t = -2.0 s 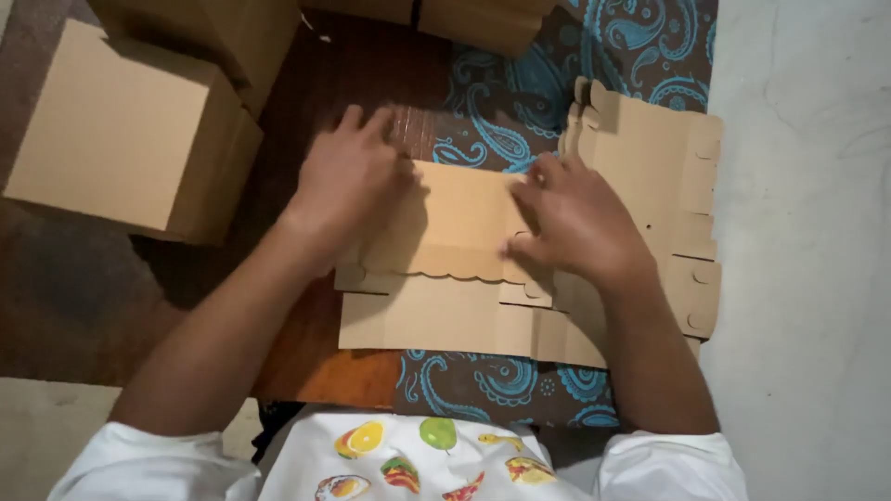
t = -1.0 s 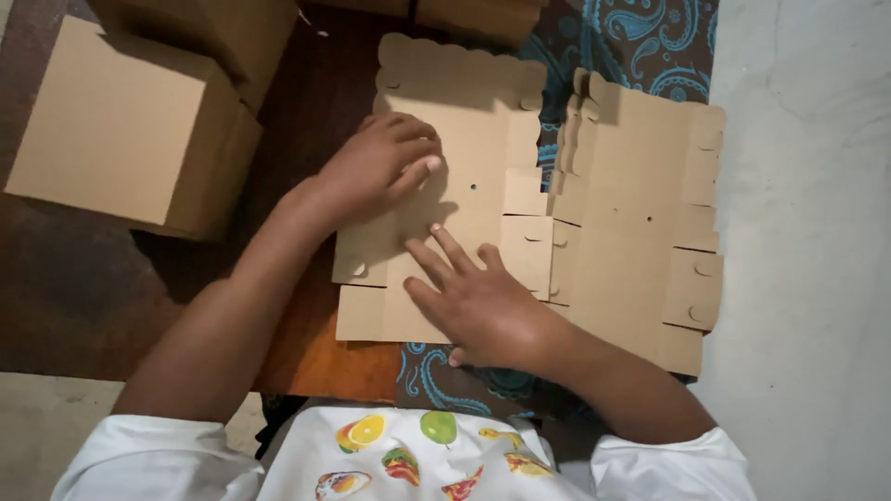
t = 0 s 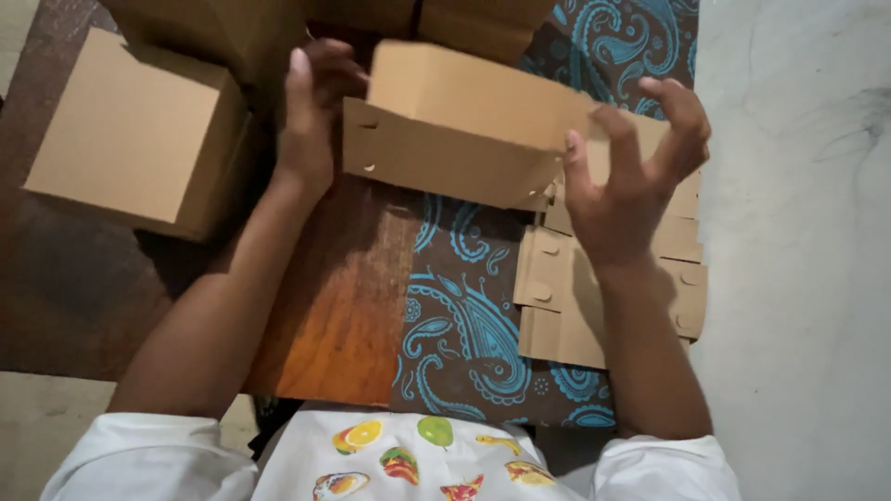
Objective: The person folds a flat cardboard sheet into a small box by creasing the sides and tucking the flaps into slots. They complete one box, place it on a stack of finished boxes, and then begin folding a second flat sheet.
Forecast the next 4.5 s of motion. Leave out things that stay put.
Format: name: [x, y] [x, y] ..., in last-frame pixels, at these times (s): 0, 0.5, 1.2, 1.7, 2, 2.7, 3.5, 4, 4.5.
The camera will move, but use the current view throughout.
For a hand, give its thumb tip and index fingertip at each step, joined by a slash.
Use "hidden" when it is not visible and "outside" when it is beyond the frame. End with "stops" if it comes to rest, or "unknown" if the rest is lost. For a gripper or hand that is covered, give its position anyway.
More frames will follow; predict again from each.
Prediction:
scalloped brown cardboard box blank: [457, 136] [445, 149] [438, 150] [442, 154] [444, 155] [450, 156] [434, 160] [444, 171] [440, 201]
left hand: [293, 58]/[344, 54] [434, 185]/[437, 165] [414, 209]/[427, 147] [411, 221]/[430, 107] [411, 221]/[432, 104] [412, 226]/[443, 107] [451, 183]/[457, 187] [408, 200]/[407, 202] [396, 283]/[404, 243]
right hand: [580, 130]/[596, 120] [454, 204]/[460, 168] [459, 221]/[460, 217] [479, 180]/[530, 92] [470, 181]/[512, 96] [486, 176]/[512, 113] [488, 195]/[489, 189] [503, 214]/[502, 211] [469, 295]/[464, 258]

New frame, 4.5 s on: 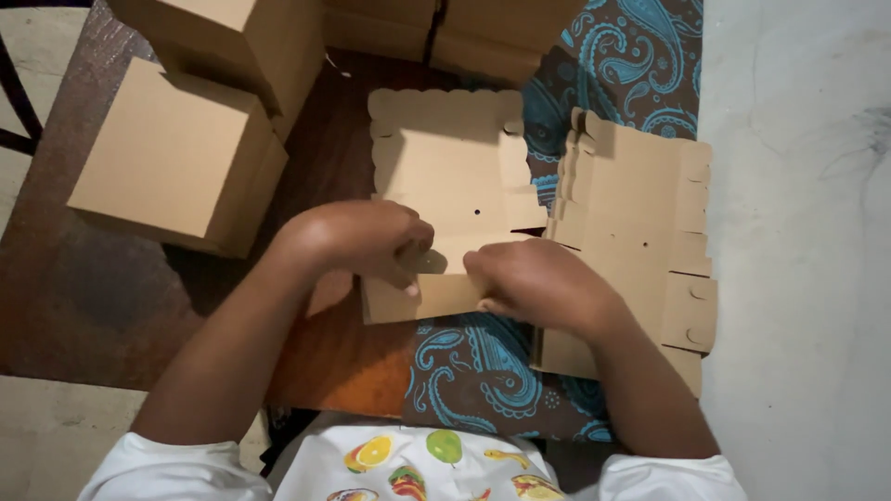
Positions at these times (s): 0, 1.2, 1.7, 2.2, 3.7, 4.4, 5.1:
left hand: [409, 295]/[416, 257] [437, 152]/[417, 85] [434, 147]/[435, 124] [454, 153]/[438, 119] [412, 130]/[416, 87] [424, 143]/[426, 139] [414, 151]/[411, 126]
right hand: [480, 307]/[475, 271] [535, 128]/[559, 90] [511, 139]/[510, 123] [499, 141]/[499, 122] [522, 129]/[542, 108] [504, 152]/[497, 140] [520, 168]/[524, 150]

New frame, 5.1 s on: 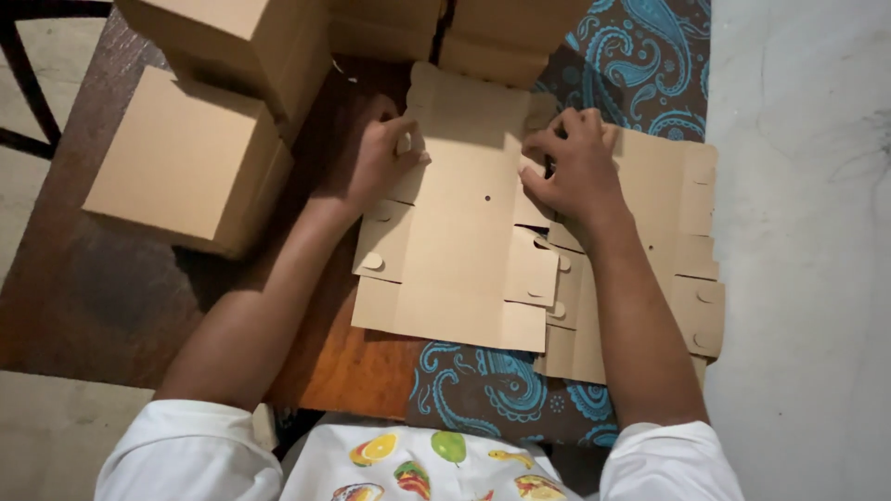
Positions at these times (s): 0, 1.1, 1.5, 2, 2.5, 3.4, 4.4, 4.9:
left hand: [421, 156]/[418, 131] [399, 164]/[395, 131] [423, 187]/[428, 193] [411, 202]/[420, 191] [424, 188]/[426, 191] [411, 208]/[415, 184] [396, 273]/[408, 250] [430, 278]/[439, 250]
right hand: [526, 173]/[530, 155] [539, 173]/[559, 163] [518, 199]/[508, 189] [513, 202]/[506, 183] [516, 199]/[510, 181] [525, 211]/[524, 200] [528, 253]/[547, 204] [498, 266]/[484, 252]

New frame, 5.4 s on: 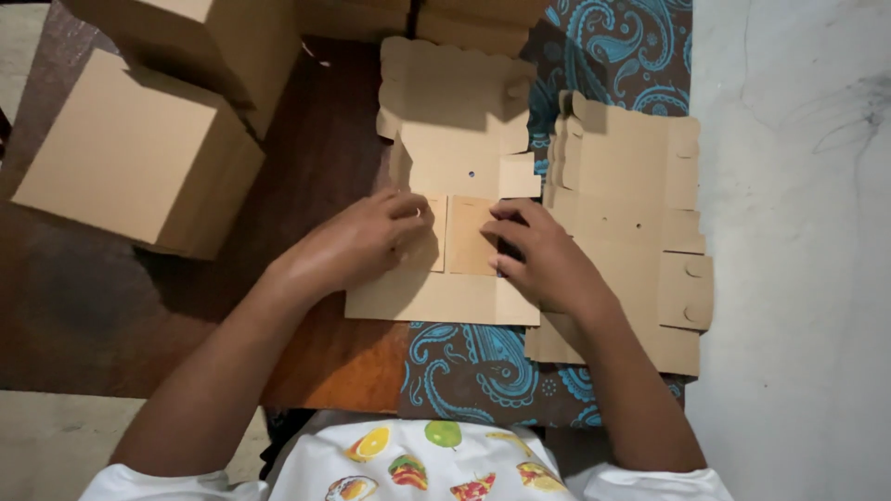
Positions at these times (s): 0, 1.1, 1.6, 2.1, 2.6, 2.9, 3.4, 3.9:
scalloped brown cardboard box blank: [448, 189] [453, 181] [447, 186] [451, 189] [452, 191] [452, 202] [460, 228] [454, 225]
left hand: [403, 251]/[424, 230] [400, 295]/[389, 250] [420, 317]/[428, 300] [427, 322]/[440, 301] [399, 334]/[401, 299] [362, 325]/[362, 319] [392, 333]/[387, 328] [419, 231]/[403, 196]
right hand: [495, 263]/[486, 232] [535, 293]/[518, 241] [482, 310]/[475, 299] [481, 315]/[462, 297] [512, 317]/[514, 304] [522, 323]/[520, 315] [565, 254]/[557, 231] [526, 126]/[545, 86]

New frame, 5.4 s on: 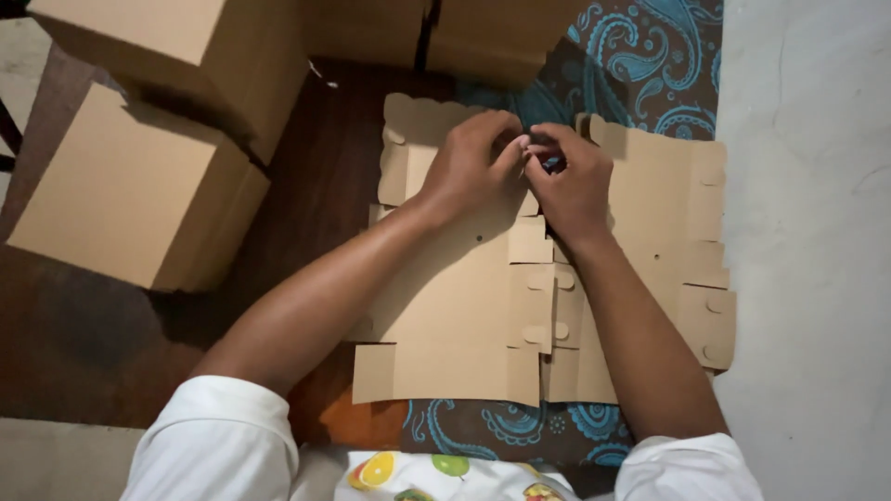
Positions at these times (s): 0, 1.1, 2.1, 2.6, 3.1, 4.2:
left hand: [524, 144]/[525, 134] [510, 137]/[515, 141] [535, 157]/[539, 133] [538, 156]/[536, 139] [525, 161]/[530, 144] [430, 142]/[410, 103]

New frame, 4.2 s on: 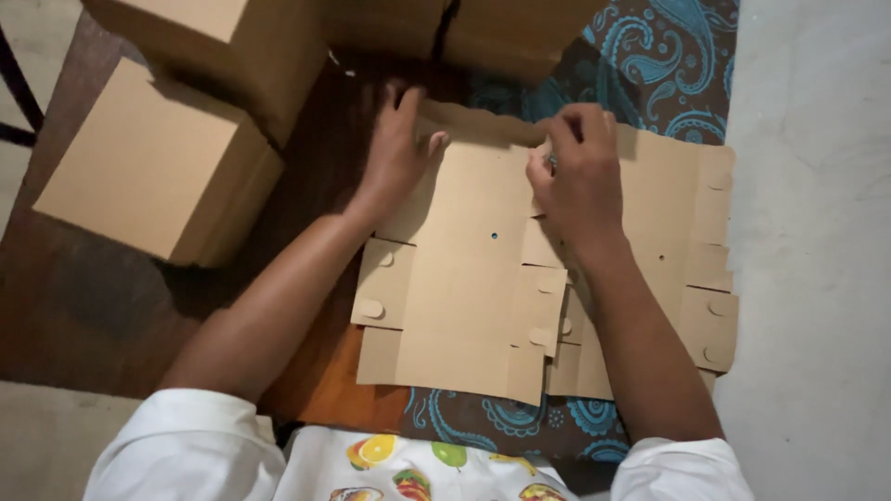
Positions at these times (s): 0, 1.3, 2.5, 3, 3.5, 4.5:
left hand: [443, 135]/[426, 95] [414, 134]/[437, 98] [447, 124]/[444, 112] [423, 123]/[446, 114] [417, 117]/[417, 103] [434, 117]/[421, 110]
right hand: [545, 150]/[545, 134] [449, 214]/[447, 178] [449, 226]/[445, 190] [440, 206]/[442, 124] [439, 210]/[437, 130] [439, 214]/[437, 133]

